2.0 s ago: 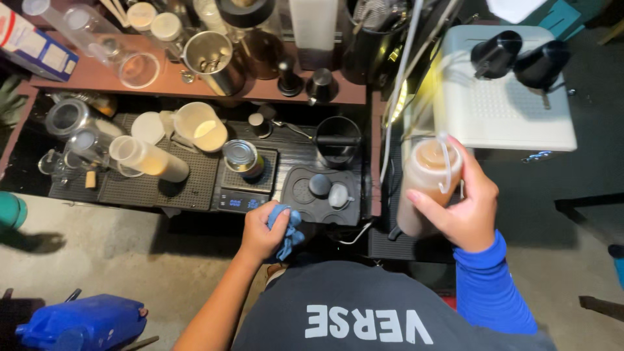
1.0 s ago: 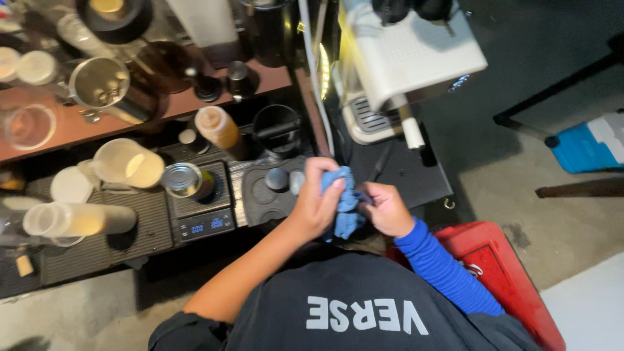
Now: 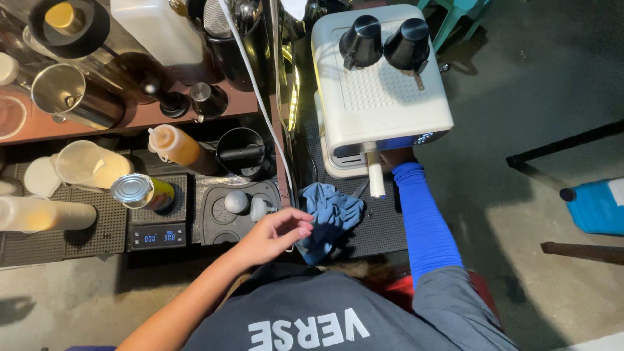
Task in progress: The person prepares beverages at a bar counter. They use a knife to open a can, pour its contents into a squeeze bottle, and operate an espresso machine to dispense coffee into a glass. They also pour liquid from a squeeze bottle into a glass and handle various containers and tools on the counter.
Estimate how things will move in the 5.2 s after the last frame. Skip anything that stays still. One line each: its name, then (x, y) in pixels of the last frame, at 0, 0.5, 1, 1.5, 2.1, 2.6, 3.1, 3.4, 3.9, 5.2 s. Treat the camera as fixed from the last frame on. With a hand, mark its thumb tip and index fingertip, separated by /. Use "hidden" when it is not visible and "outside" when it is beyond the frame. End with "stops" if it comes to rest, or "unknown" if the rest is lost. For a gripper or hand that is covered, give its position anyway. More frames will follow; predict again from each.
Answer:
blue cloth: (329, 218) (329, 218) (329, 218) (329, 218) (329, 218) (329, 218) (329, 218) (317, 203) (314, 200) (301, 228)
white-handled portafilter: (374, 171) (374, 171) (374, 171) (375, 176) (354, 179) (339, 181) (346, 223) (343, 218) (341, 217) (336, 236)
round metal puck screen: hidden hidden hidden hidden hidden hidden (349, 198) (344, 201) (338, 202) (323, 218)
left hand: (305, 232)/(311, 223) (301, 223)/(307, 213) (323, 164)/(320, 145) (367, 149)/(381, 99) (364, 145)/(378, 101) (369, 150)/(373, 100) (300, 253)/(305, 238) (314, 244)/(314, 214) (317, 238)/(312, 212) (275, 227)/(278, 218)
right hand: (375, 137)/(377, 126) (385, 154)/(405, 136) (366, 222)/(397, 202) (372, 151)/(367, 155) (344, 130)/(341, 120) (337, 175)/(337, 175) (345, 235)/(339, 231) (342, 230)/(347, 233) (338, 232)/(347, 232) (365, 58)/(366, 32)

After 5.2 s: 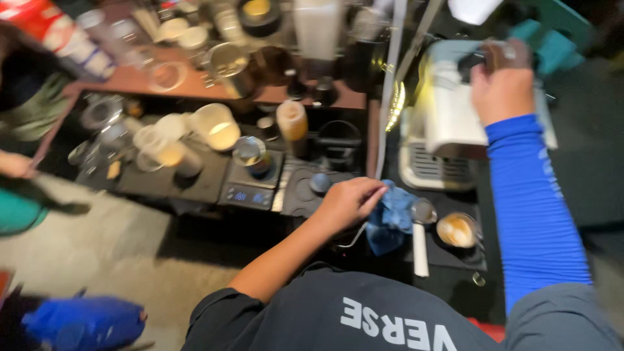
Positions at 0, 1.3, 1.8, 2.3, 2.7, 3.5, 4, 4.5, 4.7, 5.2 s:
small black cup with handle: (480, 62) (389, 214) (450, 169) hidden hidden hidden hidden hidden hidden (488, 188)
left hand: (384, 192)/(384, 187) (378, 243)/(377, 182) (312, 240)/(296, 202) (223, 246)/(205, 226) (248, 229)/(233, 227) (391, 186)/(367, 190) (488, 155)/(497, 124) (500, 142)/(514, 122) (502, 142)/(506, 117) (511, 118)/(504, 117)
right hand: (483, 71)/(492, 49) (413, 218)/(412, 221) (469, 180)/(465, 186) (507, 169)/(518, 154) (502, 148)/(533, 134) (440, 160)/(457, 139) (436, 173)/(450, 164) (444, 165)/(451, 156) (443, 166)/(450, 161) (499, 204)/(497, 206)

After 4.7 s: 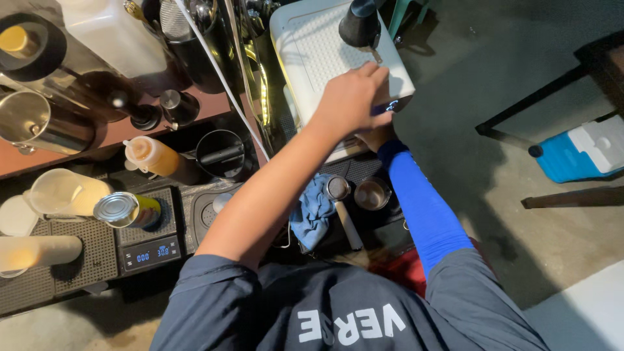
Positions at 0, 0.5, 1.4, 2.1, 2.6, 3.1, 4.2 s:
left hand: (385, 103)/(379, 75) (379, 81)/(376, 79) (382, 88)/(375, 81) (354, 148)/(349, 141) (172, 150)/(154, 165) (12, 281)/outside outside
right hand: (353, 131)/(358, 123) (413, 150)/(413, 153) (353, 133)/(355, 122) (397, 109)/(409, 96) (201, 308)/(188, 308) outside (89, 294)/(95, 295)

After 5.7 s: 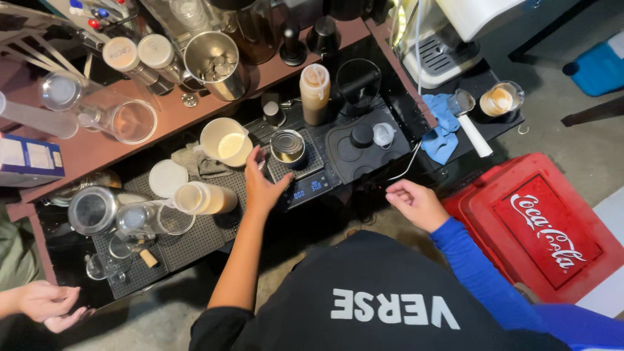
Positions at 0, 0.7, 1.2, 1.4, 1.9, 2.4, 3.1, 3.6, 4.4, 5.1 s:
open squeeze bottle of condensed milk: (206, 199) (206, 199) (206, 199) (206, 199) (189, 214) (213, 207) (221, 195) stops
opened condensed milk can: (289, 148) (291, 153) (287, 152) (277, 153) stops
left hand: (290, 176)/(257, 147) (306, 170)/(262, 139) (302, 169)/(256, 146) (294, 184)/(251, 162) (212, 217)/(162, 213) (234, 206)/(196, 200) (216, 237)/(226, 239) (352, 177)/(338, 170) (361, 160)/(358, 162) (338, 132)/(333, 130)
right hand: (389, 198)/(390, 192) (372, 218)/(371, 211) (365, 222)/(363, 214) (361, 222)/(360, 213) (319, 228)/(319, 220) (321, 235)/(321, 226) (413, 128)/(411, 119) (511, 51)/(538, 17) (504, 38)/outside (455, 105)/(437, 108)

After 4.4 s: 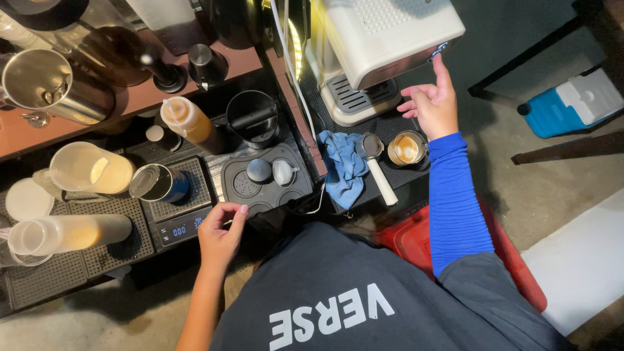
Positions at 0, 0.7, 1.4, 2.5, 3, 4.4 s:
white-handled portafilter: (376, 169) (376, 169) (376, 169) (383, 173) (374, 176) (342, 190)
small metal magnet knob: (37, 119) (37, 119) hidden (443, 203) (430, 196) (365, 155)
round metal puck screen: (371, 144) (371, 144) (371, 144) (379, 150) (372, 152) (362, 157)
left hand: (245, 209)/(243, 210) (188, 189)/(183, 186) (43, 127)/(40, 126) (390, 183)/(381, 201) (380, 190)/(375, 203) (345, 211)/(333, 215)
right hand: (416, 91)/(441, 55) (343, 163)/(329, 162) (295, 203)/(288, 190) (443, 204)/(446, 204) (430, 198)/(433, 197) (366, 153)/(371, 155)

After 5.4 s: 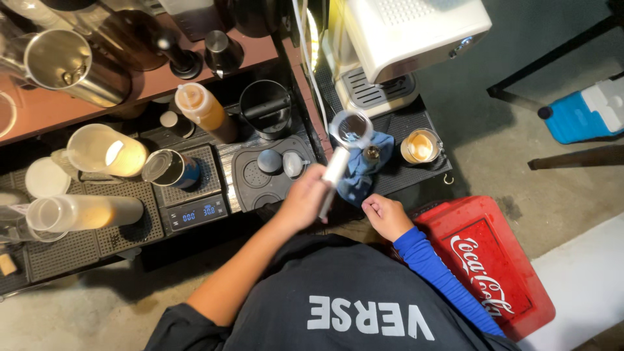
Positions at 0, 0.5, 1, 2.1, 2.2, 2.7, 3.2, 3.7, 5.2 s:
white-handled portafilter: (340, 156) (254, 106) (251, 108) (260, 117) (261, 118) (266, 130) (268, 130) (262, 114) (291, 105)
left hand: (326, 184)/(330, 183) (259, 132)/(243, 130) (251, 139)/(236, 127) (265, 144)/(238, 125) (265, 143)/(243, 128) (263, 153)/(249, 147) (264, 153)/(252, 146) (269, 138)/(256, 136) (267, 155)/(262, 153)
right hand: (365, 207)/(367, 206) (353, 213)/(355, 211) (356, 216)/(358, 211) (352, 219)/(354, 212) (352, 219)/(354, 211) (424, 128)/(424, 131) (425, 91)/(468, 53) (403, 133)/(425, 102) (410, 91)/(413, 93)

